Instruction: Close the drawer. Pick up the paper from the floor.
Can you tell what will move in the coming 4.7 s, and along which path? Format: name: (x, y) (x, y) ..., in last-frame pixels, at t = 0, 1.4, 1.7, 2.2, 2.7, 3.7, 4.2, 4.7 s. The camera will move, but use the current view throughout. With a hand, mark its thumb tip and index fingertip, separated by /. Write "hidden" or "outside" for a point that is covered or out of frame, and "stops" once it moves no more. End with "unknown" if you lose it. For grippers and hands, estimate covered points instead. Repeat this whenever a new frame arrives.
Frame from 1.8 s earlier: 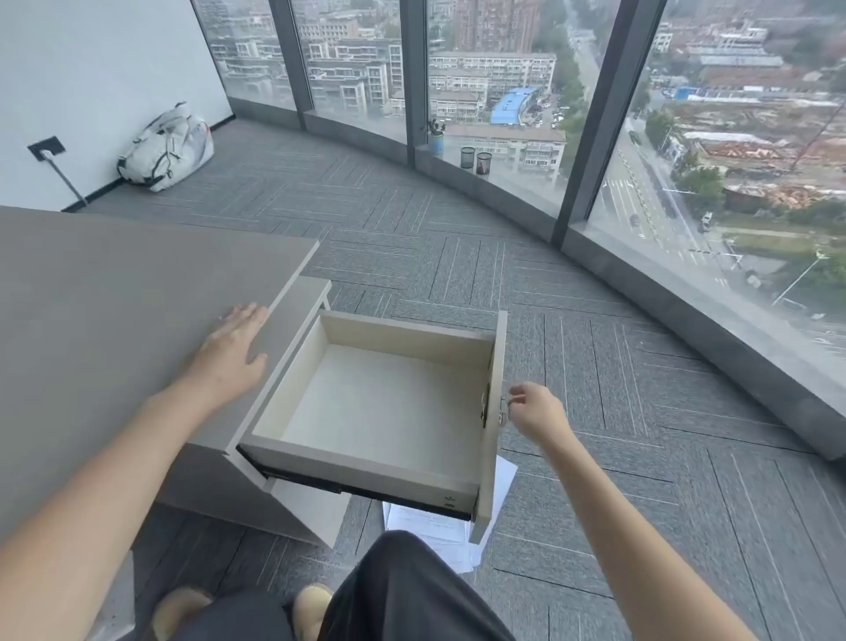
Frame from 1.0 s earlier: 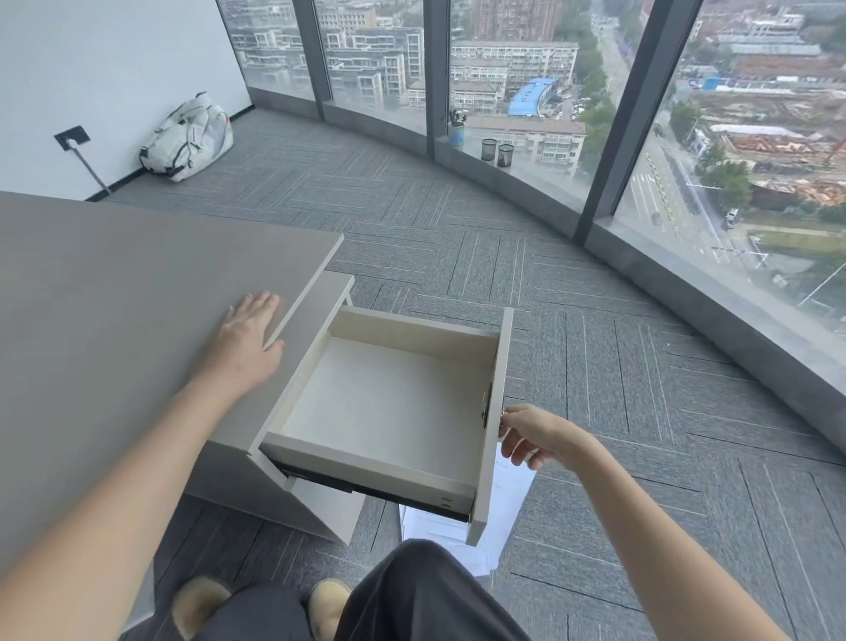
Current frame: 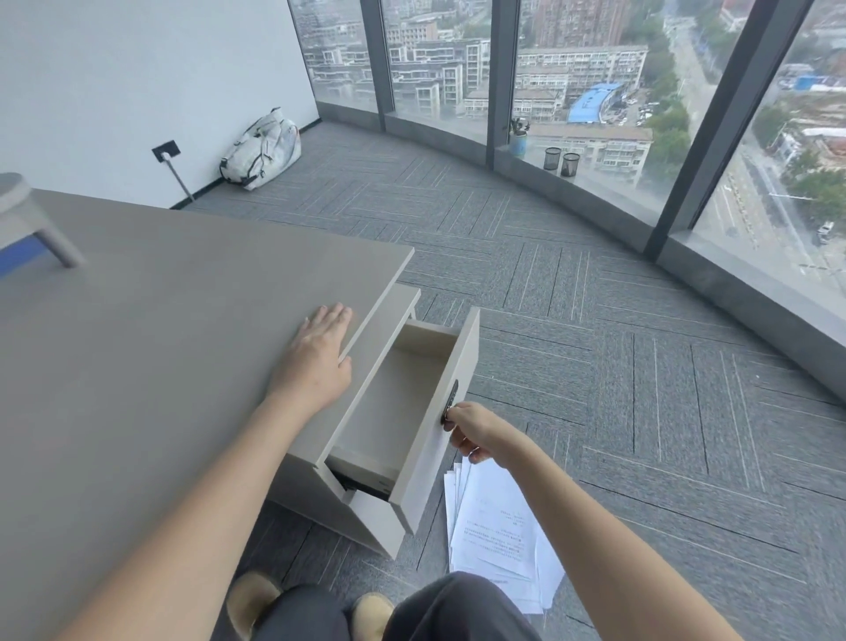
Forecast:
beige cabinet drawer with lock: (412, 412) (382, 375) stops
left hand: (342, 352)/(343, 302) (340, 348)/(341, 297) (340, 348)/(340, 298) (340, 350)/(341, 299) (346, 352)/(340, 302) (478, 428)/(482, 404) (508, 420)/(503, 407) (491, 438)/(486, 432)
right hand: (458, 420)/(451, 430) (387, 400)/(383, 409) (386, 393)/(383, 409) (389, 393)/(390, 394) (379, 393)/(393, 392) (611, 420)/(601, 422) (628, 434)/(626, 420) (572, 426)/(570, 428)

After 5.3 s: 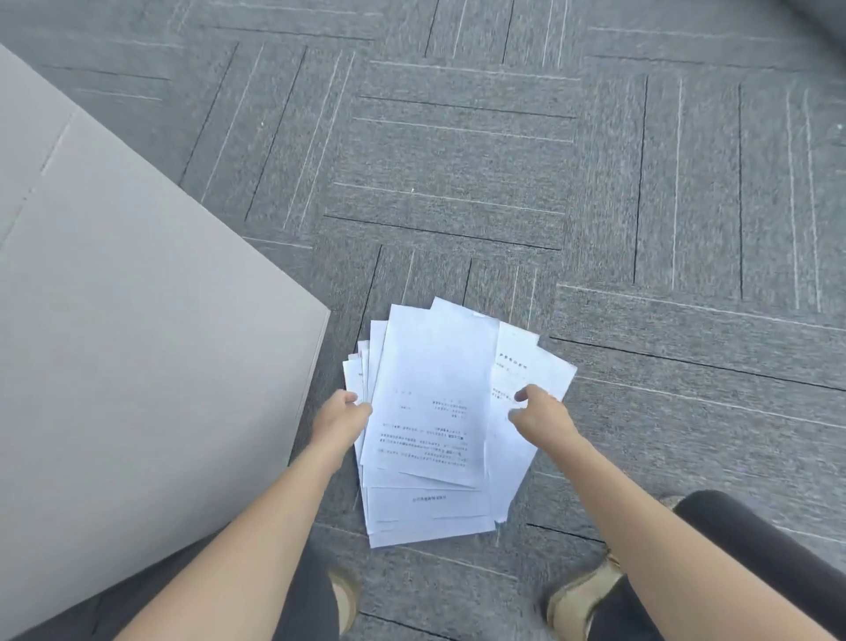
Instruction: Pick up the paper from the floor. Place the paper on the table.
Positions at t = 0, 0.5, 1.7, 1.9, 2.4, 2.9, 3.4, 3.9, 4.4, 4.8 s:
stack of white printed papers: (443, 418) (444, 417) (427, 419) (420, 421) (425, 427) (416, 394) (416, 176) hidden hidden hidden
left hand: (367, 407)/(357, 395) (349, 406)/(346, 397) (360, 398)/(363, 393) (375, 394)/(374, 398) (375, 396)/(376, 382) (376, 370)/(388, 380) (241, 38)/(329, 117) unknown
right hand: (516, 413)/(519, 398) (547, 429)/(543, 421) (505, 393)/(495, 389) (494, 416)/(479, 418) (467, 388)/(477, 404) (467, 376)/(462, 372) (563, 124)/(564, 144) unknown

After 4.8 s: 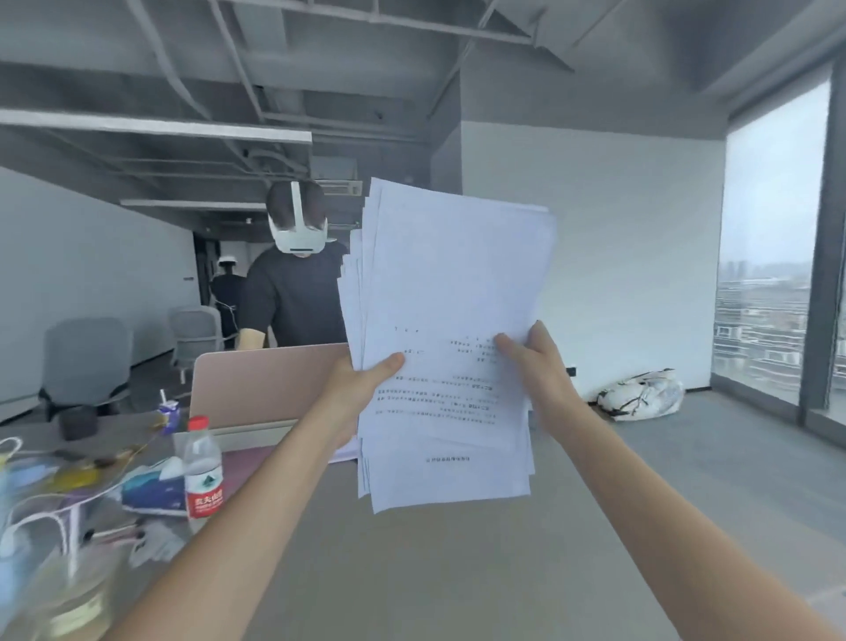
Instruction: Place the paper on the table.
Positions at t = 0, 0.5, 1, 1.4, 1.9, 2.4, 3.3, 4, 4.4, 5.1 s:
stack of white printed papers: (446, 344) (403, 413) (421, 430) (427, 439) (427, 441) (429, 439) (430, 456) (429, 449) (427, 459) (430, 444)
left hand: (405, 360)/(403, 354) (375, 430)/(368, 429) (394, 443)/(394, 441) (403, 452)/(402, 454) (403, 457)/(403, 461) (406, 466)/(406, 454) (408, 459)/(408, 452) (405, 464)/(406, 460) (410, 478)/(409, 478) (408, 465)/(409, 467)
right hand: (497, 334)/(503, 334) (437, 411)/(440, 406) (452, 421)/(453, 413) (460, 429)/(458, 417) (461, 389)/(478, 351) (465, 386)/(477, 334) (461, 400)/(463, 360) (460, 450)/(465, 441) (459, 473)/(459, 459) (469, 438)/(470, 442)

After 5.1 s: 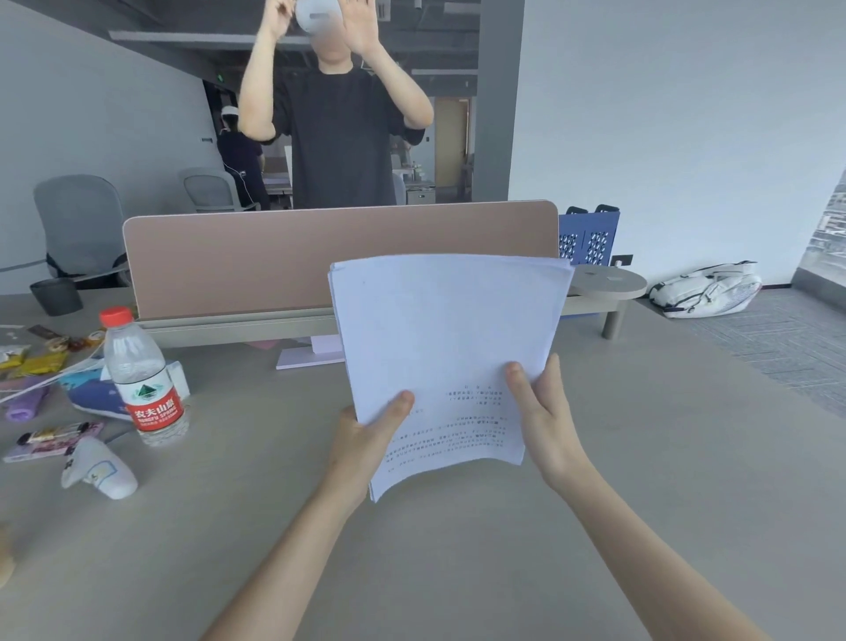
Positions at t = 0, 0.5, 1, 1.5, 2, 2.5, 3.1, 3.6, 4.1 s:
stack of white printed papers: (447, 367) (443, 388) (449, 401) (533, 403) (659, 416) (685, 401) (678, 386) (671, 384) (671, 384)
left hand: (410, 396)/(412, 398) (413, 436)/(416, 435) (416, 432)/(420, 432) (479, 419)/(490, 419) (603, 427)/(601, 399) (623, 411)/(640, 405) (630, 394)/(638, 387) (634, 397)/(637, 390) (627, 394)/(633, 382)
right hand: (511, 363)/(511, 368) (504, 421)/(521, 441) (510, 439)/(498, 434) (599, 442)/(583, 428) (732, 442)/(706, 431) (750, 411)/(739, 398) (754, 391)/(737, 378) (745, 388)/(726, 386) (724, 379)/(711, 376)

